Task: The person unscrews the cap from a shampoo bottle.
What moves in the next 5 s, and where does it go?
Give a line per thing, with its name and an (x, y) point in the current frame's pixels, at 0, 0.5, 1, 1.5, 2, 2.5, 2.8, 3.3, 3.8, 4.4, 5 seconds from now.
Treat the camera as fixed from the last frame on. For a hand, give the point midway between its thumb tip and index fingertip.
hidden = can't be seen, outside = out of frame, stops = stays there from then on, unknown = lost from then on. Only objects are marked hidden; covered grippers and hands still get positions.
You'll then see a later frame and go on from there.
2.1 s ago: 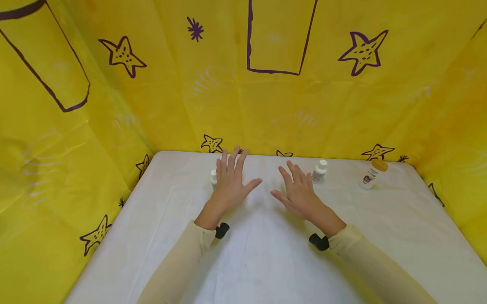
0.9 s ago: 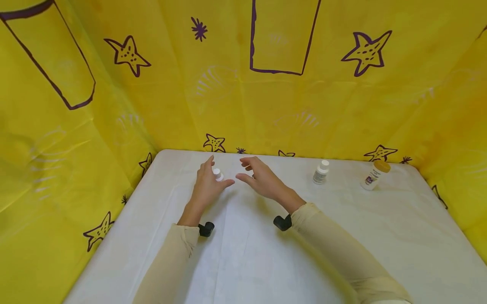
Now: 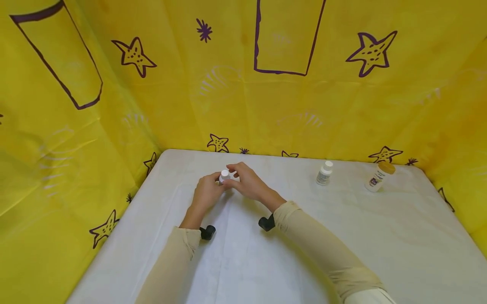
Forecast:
small white bottle: (224, 180) (227, 180) (235, 177) (250, 177) (266, 178) (279, 177) (286, 177) (290, 178) (288, 179) (286, 179) (288, 183)
white screw cap: (224, 173) (229, 175) (242, 169) (259, 170) (277, 171) (288, 169) (295, 168) (299, 169) (297, 171) (295, 169) (299, 173)
left hand: (225, 180) (227, 181) (236, 181) (252, 180) (270, 182) (285, 183) (291, 184) (295, 185) (292, 188) (290, 188) (293, 190)
right hand: (222, 175) (223, 178) (236, 170) (252, 171) (269, 172) (280, 170) (287, 170) (292, 172) (290, 174) (289, 169) (293, 174)

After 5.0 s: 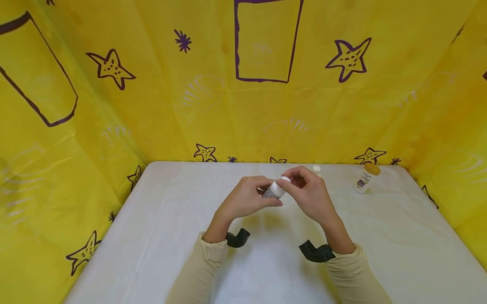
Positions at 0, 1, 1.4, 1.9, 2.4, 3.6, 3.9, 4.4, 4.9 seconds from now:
small white bottle: (275, 191) (277, 192) (275, 190) (278, 193) (277, 191) (276, 193) (279, 194) (276, 194) (260, 176)
left hand: (281, 197) (284, 198) (280, 198) (284, 199) (283, 199) (283, 199) (285, 200) (281, 201) (264, 177)

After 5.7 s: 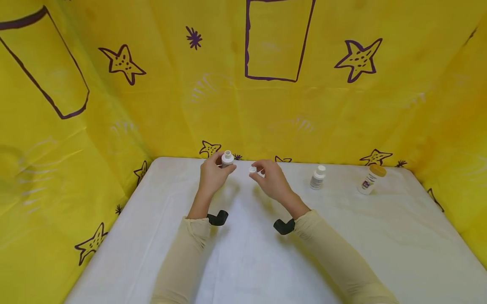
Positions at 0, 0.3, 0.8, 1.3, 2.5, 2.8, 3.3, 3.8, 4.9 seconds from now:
small white bottle: (227, 160) (223, 165) (220, 170) (219, 172) (222, 174) stops
white screw cap: (253, 170) (242, 180) (238, 184) (237, 185) hidden hidden (239, 187) stops
left hand: (229, 161) (224, 165) (220, 171) (219, 173) (243, 156) (265, 158) (296, 164) (311, 169) (324, 176)
right hand: (247, 173) (237, 184) (234, 187) (233, 189) (279, 164) (299, 162) (316, 161) (323, 162) (321, 165)

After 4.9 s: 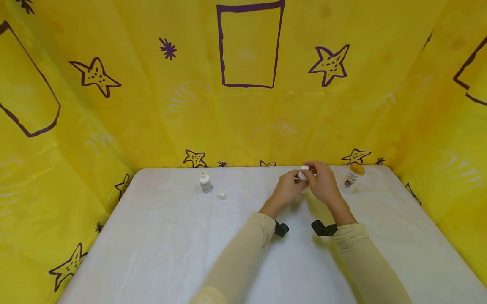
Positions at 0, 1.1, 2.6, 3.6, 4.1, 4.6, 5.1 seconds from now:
small white bottle: (302, 177) (283, 178) (277, 187) (280, 190) stops
white screw cap: (305, 168) (288, 168) (285, 175) (289, 181) stops
left hand: (306, 178) (287, 183) (283, 189) (285, 196) stops
right hand: (302, 168) (281, 167) (279, 176) (289, 178) (282, 183) stops

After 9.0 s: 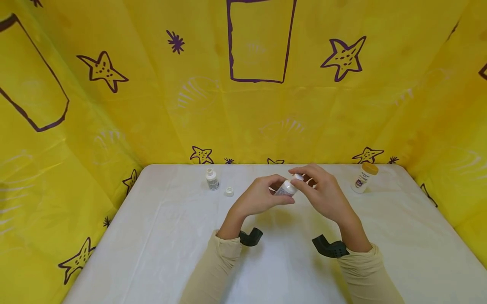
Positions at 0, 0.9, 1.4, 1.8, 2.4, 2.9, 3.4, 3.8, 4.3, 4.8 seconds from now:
small white bottle: (286, 189) (281, 185) (254, 172) (224, 171) (202, 182) (201, 190) (200, 192) stops
white screw cap: (298, 177) (297, 174) (286, 179) (260, 186) (231, 200) (222, 207) (221, 210) stops
left hand: (292, 195) (286, 189) (257, 175) (227, 173) (204, 183) (201, 190) (201, 194) (201, 193) (196, 177) (229, 164)
right hand: (290, 179) (295, 175) (282, 182) (253, 188) (225, 203) (217, 213) (215, 214) (216, 215) (227, 199) (263, 179)

